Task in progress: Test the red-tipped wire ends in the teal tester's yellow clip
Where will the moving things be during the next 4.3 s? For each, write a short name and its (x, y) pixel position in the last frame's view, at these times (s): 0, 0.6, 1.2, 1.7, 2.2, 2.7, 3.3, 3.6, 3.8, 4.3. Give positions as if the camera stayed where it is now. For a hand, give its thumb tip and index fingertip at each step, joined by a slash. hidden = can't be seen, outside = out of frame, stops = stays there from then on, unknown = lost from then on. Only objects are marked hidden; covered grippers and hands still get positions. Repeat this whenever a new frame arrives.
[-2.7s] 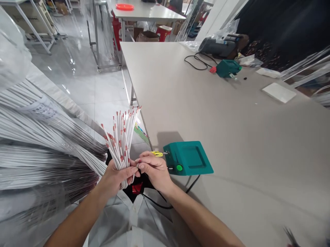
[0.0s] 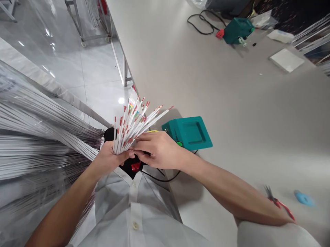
bundle of white red-tipped wires: (127, 134) (126, 132) (124, 133) (104, 131) (101, 130) (111, 136) (111, 134) (117, 135) (107, 133) (113, 135)
left hand: (135, 152)/(132, 154) (134, 148)/(129, 154) (134, 149)/(133, 148) (124, 147)/(126, 147) (124, 148)/(123, 145) (128, 149)/(129, 150) (129, 147)/(129, 148) (132, 147)/(131, 147) (126, 145)/(127, 145) (131, 148)/(131, 148)
right hand: (137, 150)/(136, 154) (138, 152)/(139, 161) (138, 145)/(134, 146) (128, 143)/(127, 143) (129, 142)/(127, 143) (133, 144)/(129, 148) (143, 148)/(139, 148) (133, 143)/(131, 146) (134, 142)/(132, 149) (133, 144)/(128, 147)

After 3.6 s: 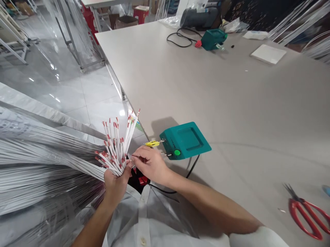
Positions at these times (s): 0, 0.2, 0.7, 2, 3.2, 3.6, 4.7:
bundle of white red-tipped wires: (118, 152) (108, 152) (114, 153) (112, 153) (108, 154) (114, 153) (129, 155)
left hand: (132, 163)/(132, 162) (127, 161)/(128, 161) (131, 163)/(132, 163) (129, 162)/(130, 161) (127, 161)/(126, 161) (130, 163)/(131, 162) (135, 168)/(134, 171)
right hand: (133, 158)/(132, 162) (134, 157)/(133, 164) (133, 160)/(129, 163) (131, 156)/(131, 160) (135, 156)/(134, 158) (131, 161)/(129, 163) (137, 166)/(137, 169)

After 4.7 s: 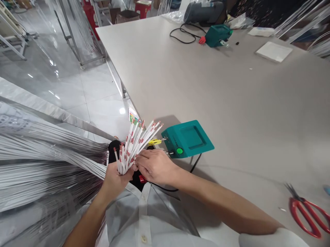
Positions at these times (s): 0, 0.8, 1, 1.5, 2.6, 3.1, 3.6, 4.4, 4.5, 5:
bundle of white red-tipped wires: (130, 152) (129, 137) (130, 135) (137, 135) (120, 144) (113, 145) (118, 149) (100, 151) (105, 151) (123, 151)
left hand: (136, 166)/(136, 169) (142, 150)/(138, 143) (145, 149)/(140, 142) (148, 149)/(144, 143) (136, 158)/(135, 159) (128, 154)/(127, 153) (131, 159)/(132, 162) (118, 156)/(118, 159) (122, 158)/(120, 156) (127, 159)/(125, 152)
right hand: (139, 163)/(138, 167) (161, 143)/(157, 143) (159, 144)/(159, 142) (159, 143)/(162, 144) (137, 158)/(134, 156) (135, 159)/(131, 157) (134, 149)/(138, 161) (140, 149)/(139, 159) (137, 150)/(136, 157) (128, 161)/(129, 169)

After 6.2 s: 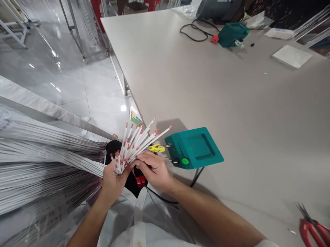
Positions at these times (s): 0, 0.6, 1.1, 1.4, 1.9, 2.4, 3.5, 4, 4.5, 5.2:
bundle of white red-tipped wires: (129, 151) (82, 156) (97, 156) (109, 148) (108, 152) (96, 151) (111, 158) (103, 160) (96, 161) (96, 160)
left hand: (134, 165)/(133, 156) (105, 163)/(104, 162) (115, 173)/(114, 163) (120, 169)/(124, 163) (123, 167)/(123, 165) (114, 160)/(113, 164) (125, 171)/(122, 166) (119, 171)/(120, 173) (118, 178)/(117, 177) (119, 170)/(118, 171)
right hand: (137, 162)/(132, 162) (124, 188)/(119, 164) (106, 189)/(96, 185) (108, 189)/(99, 188) (121, 163)/(119, 164) (124, 161)/(123, 164) (125, 164)/(122, 169) (126, 165)/(120, 160) (120, 175)/(120, 174) (121, 167)/(121, 168)

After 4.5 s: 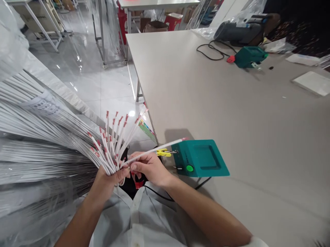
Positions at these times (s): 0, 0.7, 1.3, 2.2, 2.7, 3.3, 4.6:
bundle of white red-tipped wires: (111, 151) (111, 150) (115, 149) (110, 148) (116, 150) (114, 150) (121, 153)
left hand: (127, 169)/(126, 169) (128, 163)/(127, 164) (130, 162)/(130, 164) (128, 162)/(128, 162) (131, 164)/(127, 172) (129, 164)/(129, 169) (134, 168)/(133, 168)
right hand: (130, 166)/(129, 166) (131, 159)/(131, 161) (137, 162)/(134, 163) (136, 162)/(134, 167) (134, 157)/(130, 160) (131, 157)/(131, 162) (141, 165)/(139, 171)

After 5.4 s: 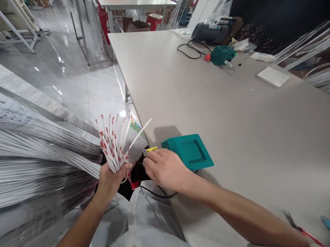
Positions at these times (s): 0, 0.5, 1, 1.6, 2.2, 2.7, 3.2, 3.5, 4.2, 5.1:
bundle of white red-tipped wires: (114, 150) (126, 141) (134, 141) (130, 143) (106, 150) (103, 155) (103, 157) (80, 160) (109, 156) (103, 155)
left hand: (130, 163)/(128, 159) (140, 156)/(137, 150) (145, 156)/(141, 157) (141, 157)/(139, 156) (124, 169)/(124, 167) (121, 164)/(122, 164) (120, 163)/(121, 170) (108, 159)/(113, 160) (122, 163)/(122, 159) (120, 164)/(119, 165)
right hand: (145, 165)/(147, 166) (158, 154)/(160, 152) (159, 148)/(161, 151) (155, 157)/(152, 145) (128, 167)/(123, 164) (126, 165)/(127, 169) (134, 155)/(127, 150) (143, 144)/(137, 148) (122, 172)/(117, 179) (127, 160)/(126, 168)

